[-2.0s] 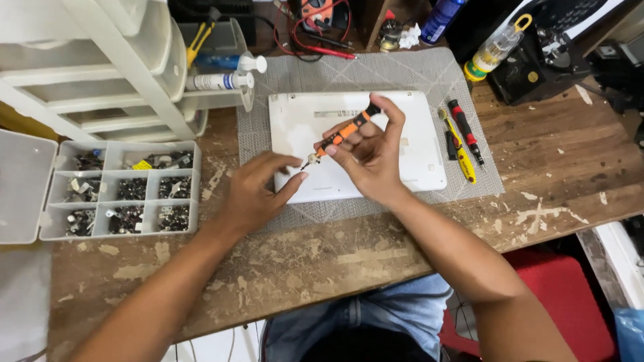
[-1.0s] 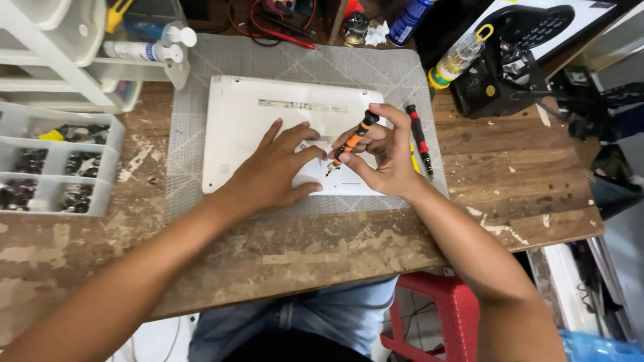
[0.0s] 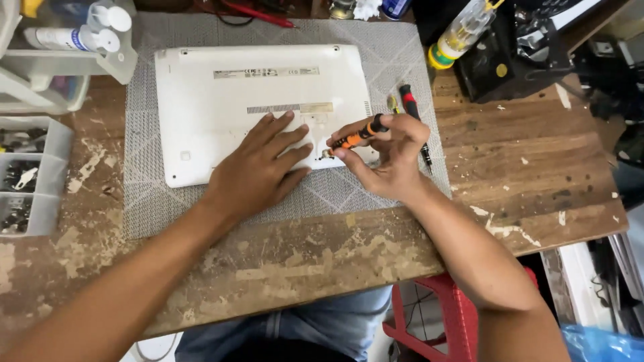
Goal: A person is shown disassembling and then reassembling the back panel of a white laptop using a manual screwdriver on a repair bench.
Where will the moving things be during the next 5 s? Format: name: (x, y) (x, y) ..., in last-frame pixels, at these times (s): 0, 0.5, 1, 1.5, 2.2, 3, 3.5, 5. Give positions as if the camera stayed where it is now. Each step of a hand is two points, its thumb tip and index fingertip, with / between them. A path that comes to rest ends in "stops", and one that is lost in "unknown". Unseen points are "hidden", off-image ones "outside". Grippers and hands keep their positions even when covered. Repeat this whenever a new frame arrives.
orange and black screwdriver: (354, 138) (350, 138) (340, 149) (340, 155) (334, 162) (340, 156) stops
left hand: (309, 172)/(311, 151) (306, 173)/(311, 165) (305, 173)/(310, 165) (305, 174)/(309, 167) (307, 171)/(311, 163) (307, 170)/(307, 158) (307, 172)/(308, 147) (311, 170)/(307, 153)
right hand: (342, 160)/(384, 125) (343, 153)/(379, 126) (333, 162)/(356, 136) (334, 168)/(344, 150) (332, 172)/(345, 168) (331, 170)/(346, 161) (329, 171)/(353, 159) (330, 168)/(356, 154)

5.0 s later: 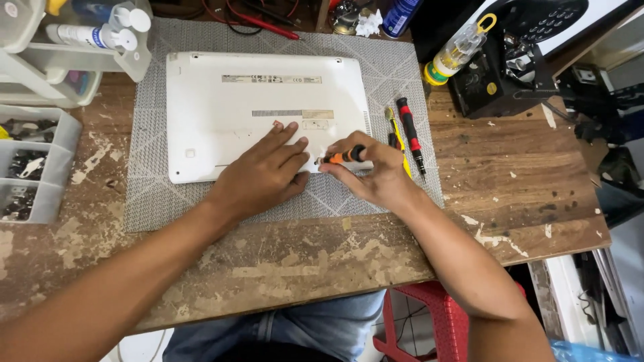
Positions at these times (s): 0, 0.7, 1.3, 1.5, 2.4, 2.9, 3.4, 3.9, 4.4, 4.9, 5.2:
orange and black screwdriver: (341, 157) (339, 149) (337, 158) (334, 158) (338, 164) (337, 165) (334, 167) (339, 165) (338, 166) (334, 166) (332, 168)
left hand: (311, 173)/(308, 157) (298, 173)/(299, 165) (297, 173)/(300, 166) (303, 173)/(303, 166) (305, 173)/(305, 167) (307, 173)/(306, 170) (307, 173)/(308, 161) (307, 171)/(307, 156) (305, 174)/(305, 158) (289, 168)/(308, 148) (288, 170)/(311, 134)
right hand: (329, 172)/(355, 158) (332, 164)/(359, 144) (325, 171)/(347, 159) (326, 171)/(346, 163) (325, 175)/(345, 168) (328, 175)/(347, 174) (326, 172)/(344, 175) (326, 175)/(352, 171) (327, 175)/(351, 169) (324, 176)/(344, 170) (320, 182)/(335, 175)

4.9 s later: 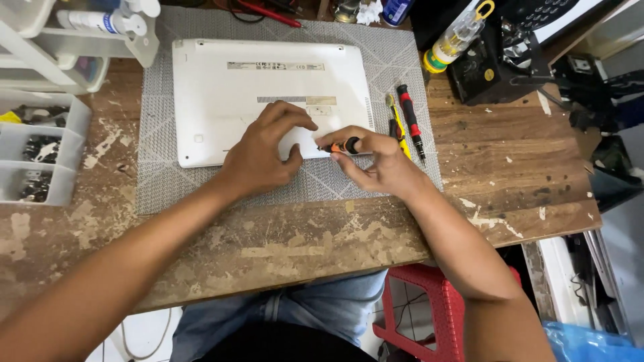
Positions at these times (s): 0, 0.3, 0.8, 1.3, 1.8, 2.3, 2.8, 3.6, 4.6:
orange and black screwdriver: (340, 147) (338, 148) (339, 148) (339, 111) (279, 82) (285, 99) (287, 103) (292, 107) (268, 131)
left hand: (295, 150)/(314, 131) (295, 152)/(317, 117) (297, 155)/(313, 126) (289, 157)/(302, 135) (236, 135)/(243, 111) (242, 131)/(245, 122) (232, 123)/(234, 121) (236, 129)/(238, 119) (238, 155)/(241, 149)
right hand: (330, 157)/(350, 149) (326, 163)/(341, 155) (330, 158)/(355, 149) (325, 124)/(376, 78) (268, 95)/(314, 32) (274, 116)/(311, 57) (281, 118)/(318, 61) (279, 117)/(323, 91) (259, 144)/(280, 108)

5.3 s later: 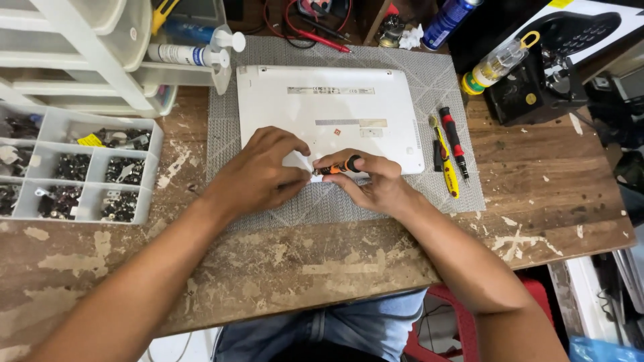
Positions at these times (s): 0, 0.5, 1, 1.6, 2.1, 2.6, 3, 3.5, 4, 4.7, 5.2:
left hand: (299, 182)/(301, 181) (299, 184)/(300, 182) (300, 184)/(299, 182) (302, 183)/(300, 181) (298, 182)/(306, 175) (301, 179)/(309, 175) (304, 180)/(311, 176) (300, 181)/(309, 169) (294, 182)/(309, 169) (288, 171)/(306, 159) (289, 173)/(304, 156)
right hand: (331, 177)/(355, 156) (331, 182)/(345, 167) (329, 182)/(348, 169) (326, 182)/(342, 173) (333, 183)/(355, 181) (327, 189)/(351, 193) (325, 189)/(349, 193) (328, 189)/(341, 192) (329, 179)/(345, 170) (326, 178)/(357, 159) (325, 180)/(355, 168)

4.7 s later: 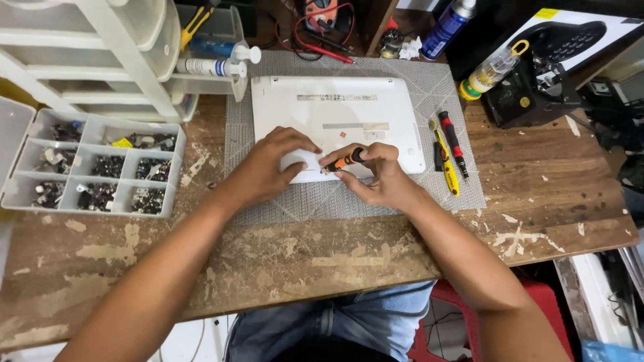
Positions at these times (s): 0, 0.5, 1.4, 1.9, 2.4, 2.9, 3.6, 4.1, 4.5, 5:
orange and black screwdriver: (344, 161) (344, 165) (340, 167) (342, 167) (341, 167) (340, 177) (340, 175) (341, 171) (365, 138) (419, 120)
left hand: (298, 168)/(315, 157) (300, 170)/(313, 155) (310, 167)/(317, 157) (310, 169)/(316, 161) (313, 172)/(316, 162) (314, 177)/(319, 164) (314, 182)/(317, 166) (315, 184)/(319, 167) (321, 183)/(317, 180) (328, 181)/(327, 175)
right hand: (334, 174)/(361, 155) (333, 176)/(360, 163) (328, 178)/(350, 168) (332, 178)/(350, 169) (332, 179)/(349, 172) (326, 183)/(349, 187) (329, 187)/(351, 193) (332, 181)/(352, 180) (349, 152)/(387, 114) (402, 135)/(449, 88)

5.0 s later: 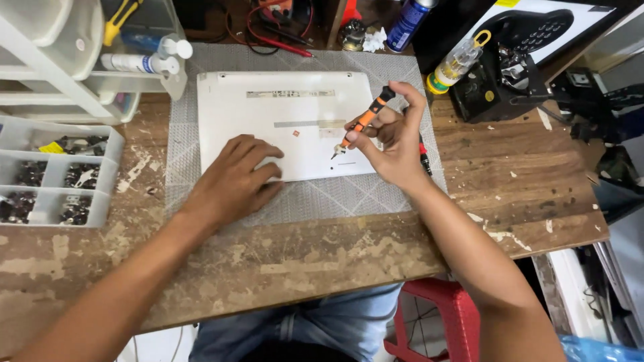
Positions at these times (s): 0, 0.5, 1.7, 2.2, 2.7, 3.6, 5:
orange and black screwdriver: (364, 120) (393, 119) (393, 123) (401, 117) (402, 117) (404, 123) (416, 87)
left hand: (279, 185)/(275, 179) (334, 178)/(333, 175) (354, 145)/(364, 142) (351, 136)/(357, 133) (349, 140)/(353, 137) (353, 148)/(359, 143) (330, 92)/(318, 64)
right hand: (349, 136)/(391, 85) (380, 130)/(424, 82) (377, 135)/(415, 91) (387, 129)/(425, 91) (387, 131)/(426, 93) (389, 134)/(432, 97) (410, 91)/(451, 58)

